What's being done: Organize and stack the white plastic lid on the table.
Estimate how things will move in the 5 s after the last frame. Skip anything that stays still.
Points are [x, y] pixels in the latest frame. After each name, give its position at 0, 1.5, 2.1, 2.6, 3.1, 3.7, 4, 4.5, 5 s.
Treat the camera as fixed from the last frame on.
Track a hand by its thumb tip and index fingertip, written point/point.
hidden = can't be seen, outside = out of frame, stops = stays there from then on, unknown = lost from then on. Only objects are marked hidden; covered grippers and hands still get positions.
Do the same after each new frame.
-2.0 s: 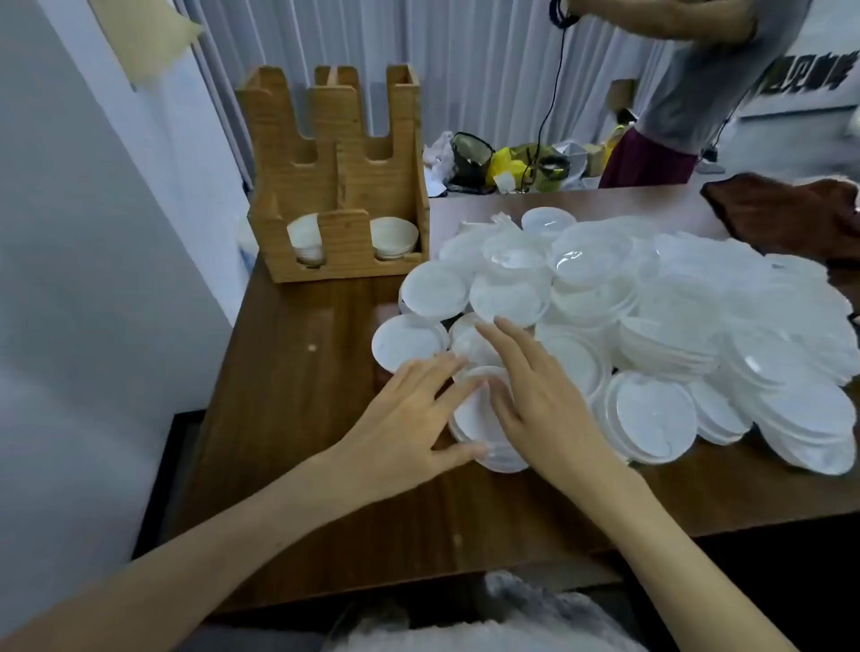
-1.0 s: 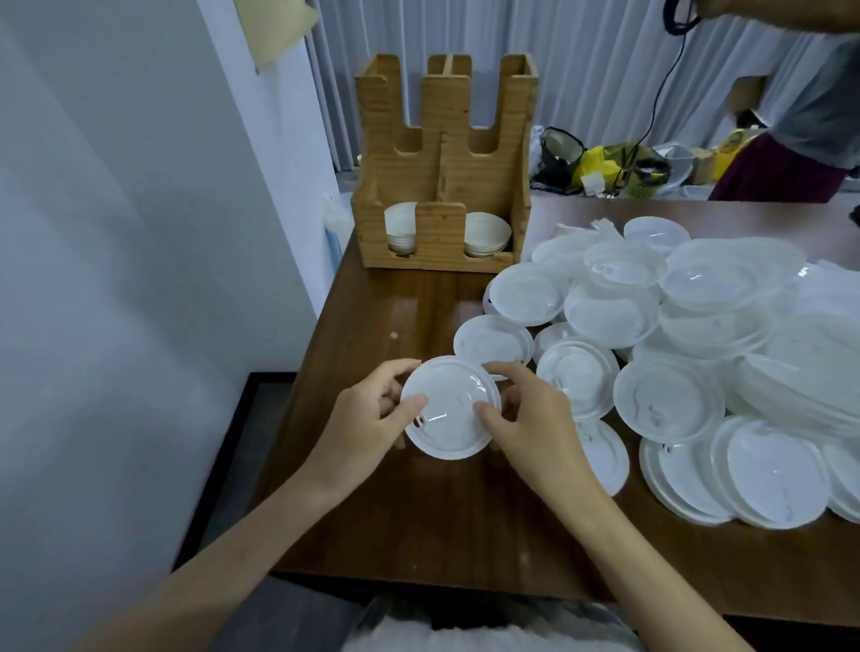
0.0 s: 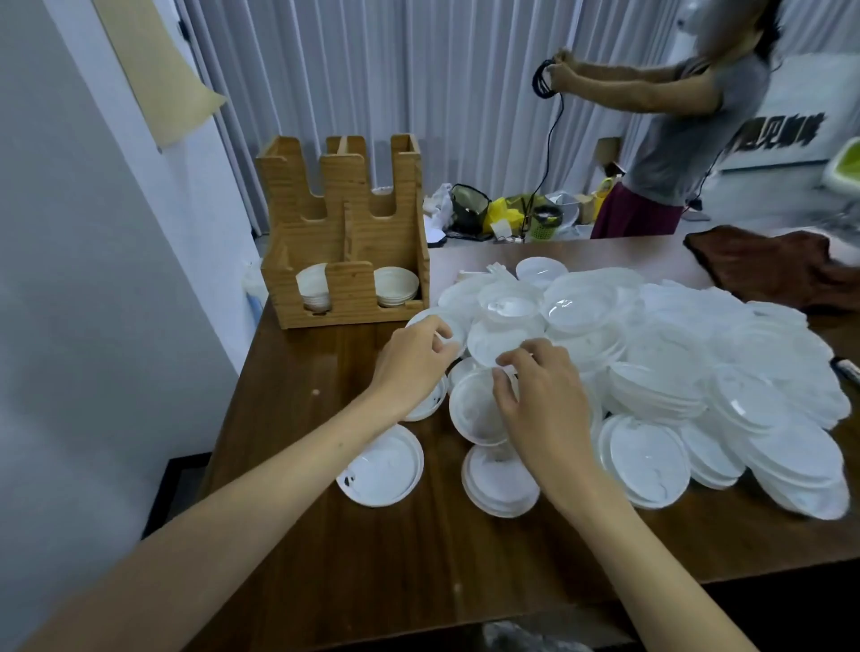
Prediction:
white plastic cup lid: [380, 465] [380, 465] [380, 465] hidden hidden hidden hidden [365, 450] [357, 460]
white plastic cup lid: [505, 340] [381, 421] [368, 423] [374, 465] [372, 469] [371, 469] [365, 453] hidden hidden
left hand: [455, 339]/[451, 334] [382, 388]/[393, 370] [342, 415]/[344, 402] [357, 442]/[360, 421] [345, 446]/[347, 425] [347, 447]/[340, 431] [362, 446]/[328, 404] [358, 443]/[352, 411] [362, 442]/[360, 414]
right hand: [500, 375]/[504, 369] [407, 404]/[401, 375] [377, 450]/[417, 364] [346, 522]/[383, 386] [347, 516]/[380, 400] [340, 515]/[380, 402] [334, 507]/[377, 389] [387, 439]/[390, 410] [378, 432]/[365, 412]

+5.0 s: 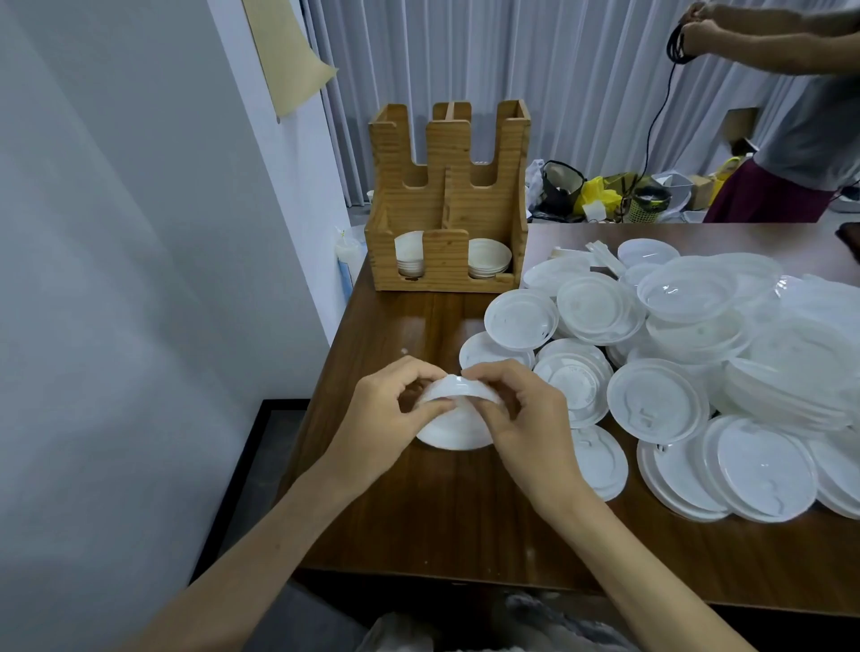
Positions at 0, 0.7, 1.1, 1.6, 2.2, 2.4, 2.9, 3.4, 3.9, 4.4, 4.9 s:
white plastic cup lid: [457, 410] [443, 407] [422, 396] [434, 408] [434, 408] [434, 408] hidden hidden hidden hidden hidden
white plastic cup lid: [521, 319] [521, 319] [521, 319] [527, 316] [406, 362] [410, 384] [422, 397] [422, 400] [417, 399] [412, 402] [419, 401]
left hand: [452, 400]/[453, 373] [438, 381]/[436, 349] [421, 364]/[419, 360] [487, 348]/[501, 341] [410, 392]/[402, 408] [411, 421]/[404, 430] [415, 448]/[423, 436] [410, 458]/[431, 427] [408, 462]/[426, 434] [409, 468]/[427, 441] [420, 413]/[432, 418]
right hand: [467, 393]/[458, 372] [462, 387]/[460, 367] [466, 402]/[465, 391] [480, 404]/[474, 395] [450, 437]/[446, 421] [444, 442]/[446, 421] [418, 449]/[461, 339] [416, 444]/[450, 345] [412, 447]/[451, 343] [398, 445]/[439, 340] [405, 448]/[424, 376]

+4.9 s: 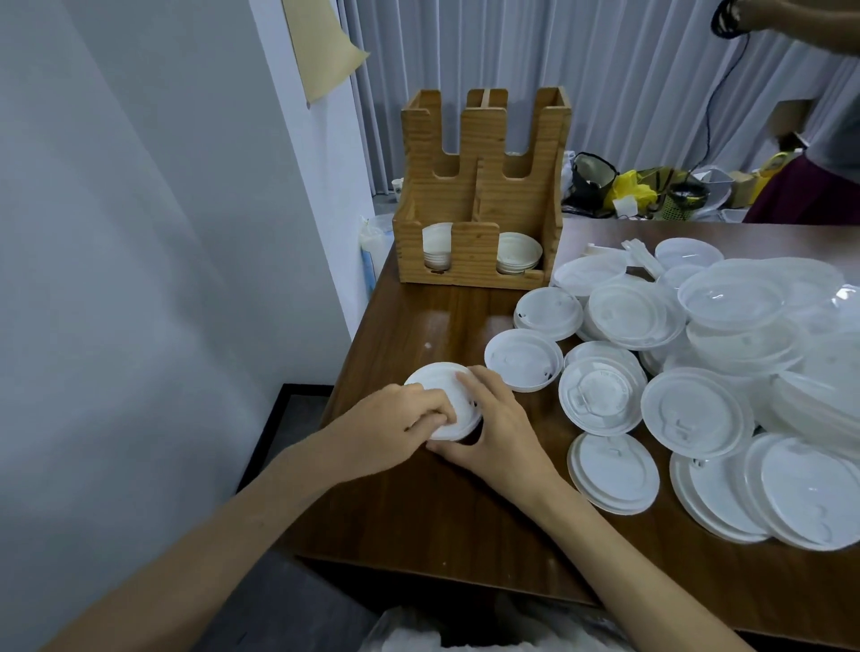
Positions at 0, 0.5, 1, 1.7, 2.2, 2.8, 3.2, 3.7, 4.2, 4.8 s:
white plastic cup lid: [443, 399] [458, 412] [459, 409] hidden hidden hidden hidden hidden hidden hidden
white plastic cup lid: [523, 359] [524, 359] [454, 321] [461, 407] [469, 404] [492, 385] [477, 345] [456, 321] stops
white plastic cup lid: [548, 312] [548, 312] [548, 312] [548, 312] [548, 312] [548, 312] [548, 312] [548, 312] [542, 296] [481, 331]
left hand: [443, 411]/[455, 417] [515, 339]/[507, 325] [430, 300]/[420, 311] [437, 371]/[423, 349] [496, 431]/[495, 367] [509, 385]/[511, 332] [478, 365]/[468, 327] [546, 347]/[542, 286] [525, 292]/[518, 296] [490, 290]/[492, 263]
right hand: [426, 445]/[448, 373] [440, 453]/[469, 381] [440, 456]/[474, 385] [443, 454]/[495, 356] [440, 451]/[492, 354] [452, 422]/[512, 340] [477, 421]/[524, 340] [519, 406]/[526, 363] [533, 399]/[531, 361] [505, 322]/[506, 313]

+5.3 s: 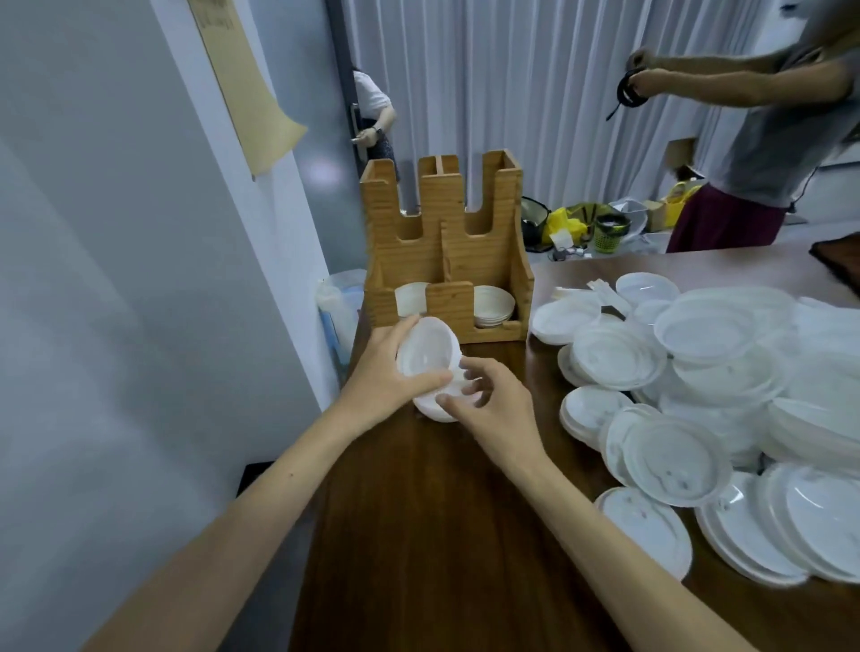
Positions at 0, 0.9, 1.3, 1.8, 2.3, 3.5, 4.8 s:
white plastic cup lid: [429, 354] [451, 372] [452, 379] [455, 364] [442, 364] stops
white plastic cup lid: [622, 438] [622, 438] [622, 438] [622, 438] hidden [485, 460] [484, 505]
large translucent plastic lid: [676, 460] [676, 460] [676, 460] [676, 460] [646, 448] [608, 428] hidden
white plastic cup lid: hidden hidden hidden hidden hidden [636, 489] [564, 425]
left hand: [452, 369]/[422, 309] [475, 383]/[443, 332] [481, 380]/[433, 344] [486, 366]/[439, 332] [627, 423]/[605, 387] [461, 428]/[460, 403] [535, 414]/[526, 395]
right hand: [433, 394]/[457, 353] [420, 405]/[494, 329] [417, 408]/[493, 330] [429, 407]/[493, 339] [674, 438]/[678, 411] [656, 437]/[629, 403] [598, 437]/[592, 394]

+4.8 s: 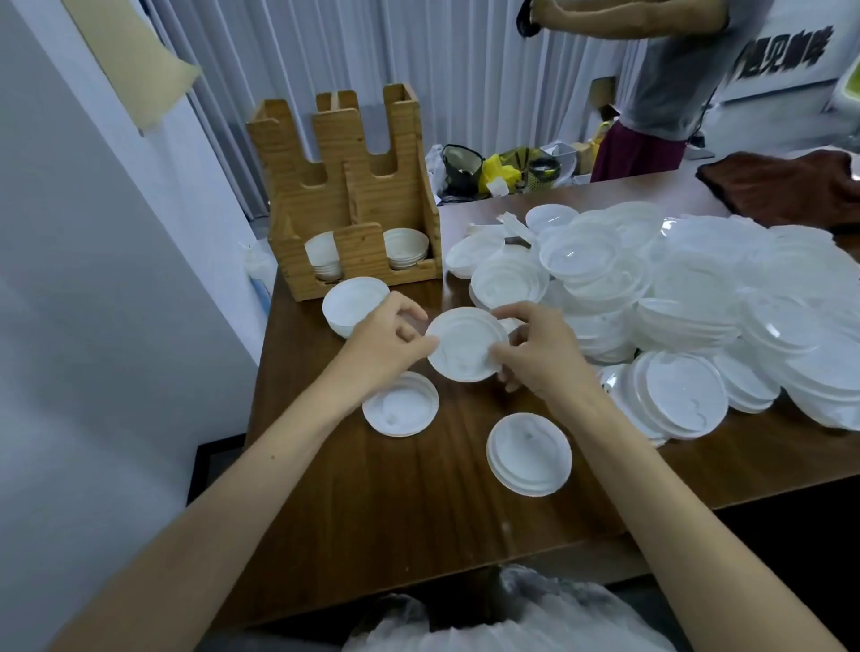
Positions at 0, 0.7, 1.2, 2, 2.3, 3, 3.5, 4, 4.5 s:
white plastic cup lid: [466, 344] [398, 396] [390, 391] [386, 411] [388, 408] [400, 417] [400, 417] [400, 417] hidden
white plastic cup lid: [529, 453] [529, 453] [529, 453] [529, 453] [529, 453] [503, 409] [399, 371] [389, 385] [392, 402]
left hand: [437, 336]/[429, 320] [365, 379]/[352, 366] [351, 372]/[357, 384] [375, 409]/[367, 391] [377, 405]/[366, 392] [447, 359]/[446, 357] [384, 352]/[383, 352] [365, 365]/[361, 372] [377, 370]/[377, 367]
right hand: [496, 350]/[491, 314] [425, 369]/[426, 367] [429, 377]/[416, 378] [429, 405]/[415, 400] [413, 390]/[416, 391] [481, 446]/[491, 367] [406, 339]/[410, 334] [419, 357]/[427, 360] [420, 377]/[437, 388]

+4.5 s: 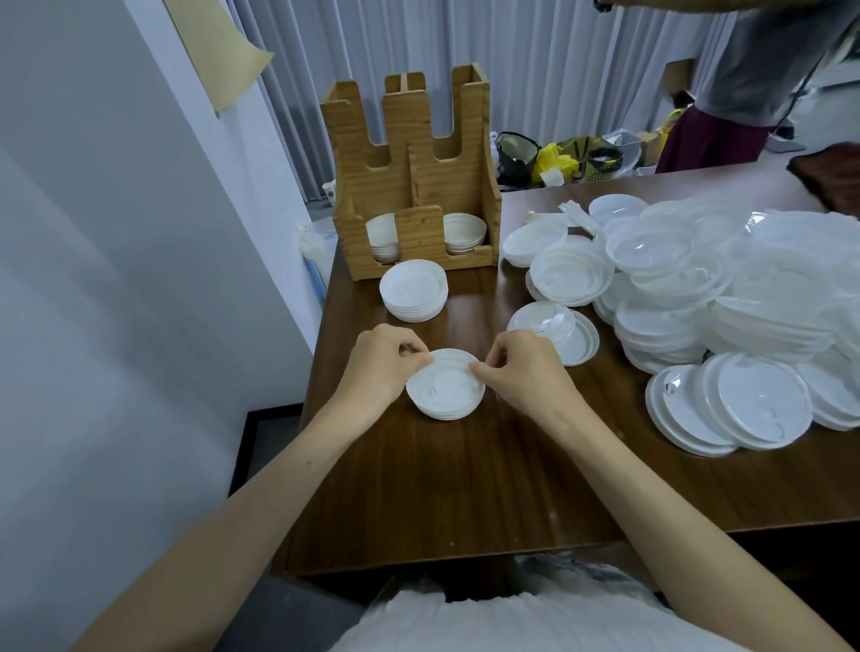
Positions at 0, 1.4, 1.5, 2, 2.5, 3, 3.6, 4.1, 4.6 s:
large translucent plastic lid: [559, 335] [559, 335] [559, 335] [559, 335] [560, 338] [577, 466] stops
white plastic cup lid: [445, 382] [452, 373] [453, 366] [507, 382] [477, 379] [484, 385] [484, 385] hidden hidden
white plastic cup lid: [542, 325] [542, 325] [542, 325] [542, 325] [535, 325] [540, 304] [481, 359] [475, 374] [475, 380]
left hand: [431, 351]/[430, 348] [443, 372]/[439, 352] [443, 365]/[441, 347] [509, 363]/[498, 371] [487, 337]/[486, 332] [509, 314]/[513, 282] [463, 335]/[463, 331] [465, 344]/[466, 336] [466, 347]/[465, 334]
right hand: [472, 360]/[489, 373] [445, 374]/[456, 350] [446, 370]/[460, 348] [492, 379]/[497, 352] [589, 368]/[560, 322] [566, 275]/[566, 269] [503, 334]/[499, 333] [499, 357]/[497, 344] [501, 361]/[497, 351]

